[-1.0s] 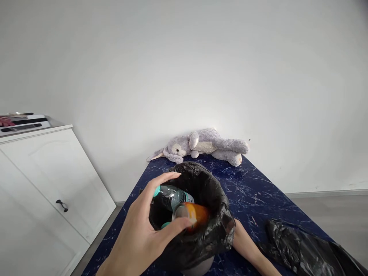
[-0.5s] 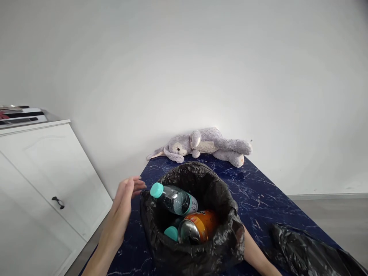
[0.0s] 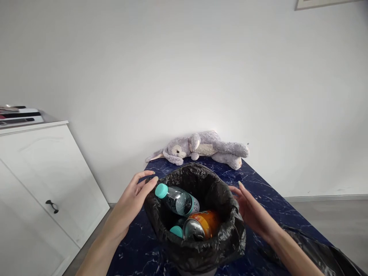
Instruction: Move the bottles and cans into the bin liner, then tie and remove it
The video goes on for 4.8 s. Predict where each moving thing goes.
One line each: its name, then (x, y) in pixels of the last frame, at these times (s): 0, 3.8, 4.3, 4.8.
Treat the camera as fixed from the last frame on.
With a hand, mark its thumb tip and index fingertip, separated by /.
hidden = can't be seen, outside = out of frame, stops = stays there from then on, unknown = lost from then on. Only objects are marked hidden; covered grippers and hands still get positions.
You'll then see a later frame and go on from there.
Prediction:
black bin liner: (194, 216) (204, 193) (198, 191) (198, 205)
left hand: (157, 175)/(154, 173) (159, 180)/(168, 177) (144, 160)/(154, 157) (145, 173)/(157, 187)
right hand: (236, 184)/(218, 190) (252, 222)/(237, 186) (258, 150)/(242, 151) (253, 165)/(232, 166)

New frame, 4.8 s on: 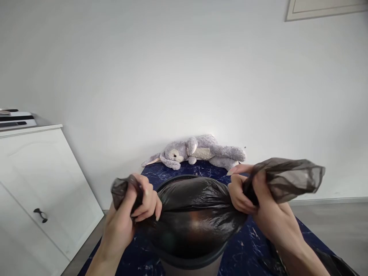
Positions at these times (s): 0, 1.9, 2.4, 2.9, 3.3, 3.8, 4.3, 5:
black bin liner: (194, 215) (177, 215) (175, 216) (183, 221) (186, 221) (188, 221) stops
right hand: (250, 173)/(229, 174) (177, 242)/(158, 209) (166, 229)/(167, 244) unknown

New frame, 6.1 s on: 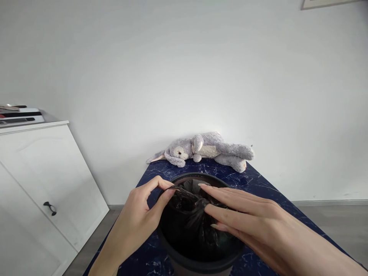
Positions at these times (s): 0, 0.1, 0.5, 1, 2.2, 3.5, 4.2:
black bin liner: (199, 222) (199, 221) (201, 220) (204, 223) (199, 217) (190, 220) (193, 231)
left hand: (177, 186)/(175, 198) (174, 184)/(171, 197) (173, 190)/(173, 196) (190, 199)/(185, 183) (165, 178)/(163, 176) (176, 197)/(177, 192) (179, 211)/(172, 203)
right hand: (222, 219)/(199, 218) (229, 219)/(198, 208) (225, 198)/(219, 209) (217, 203)/(205, 202) (230, 198)/(222, 186) (195, 222)/(182, 202) (205, 213)/(193, 215)

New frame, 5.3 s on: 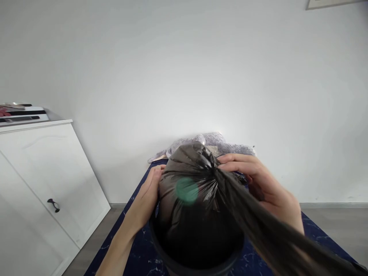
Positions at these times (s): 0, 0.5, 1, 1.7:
black bin liner: (200, 198) (286, 122) (276, 185) (257, 197)
brown plastic waste bin: (198, 244) (198, 237) (194, 233) (187, 219)
left hand: (163, 168)/(170, 169) (168, 174)/(176, 170) (166, 193)/(176, 167) (158, 191)/(169, 168)
right hand: (230, 174)/(221, 175) outside (307, 174)/(308, 172) (281, 187)/(284, 186)

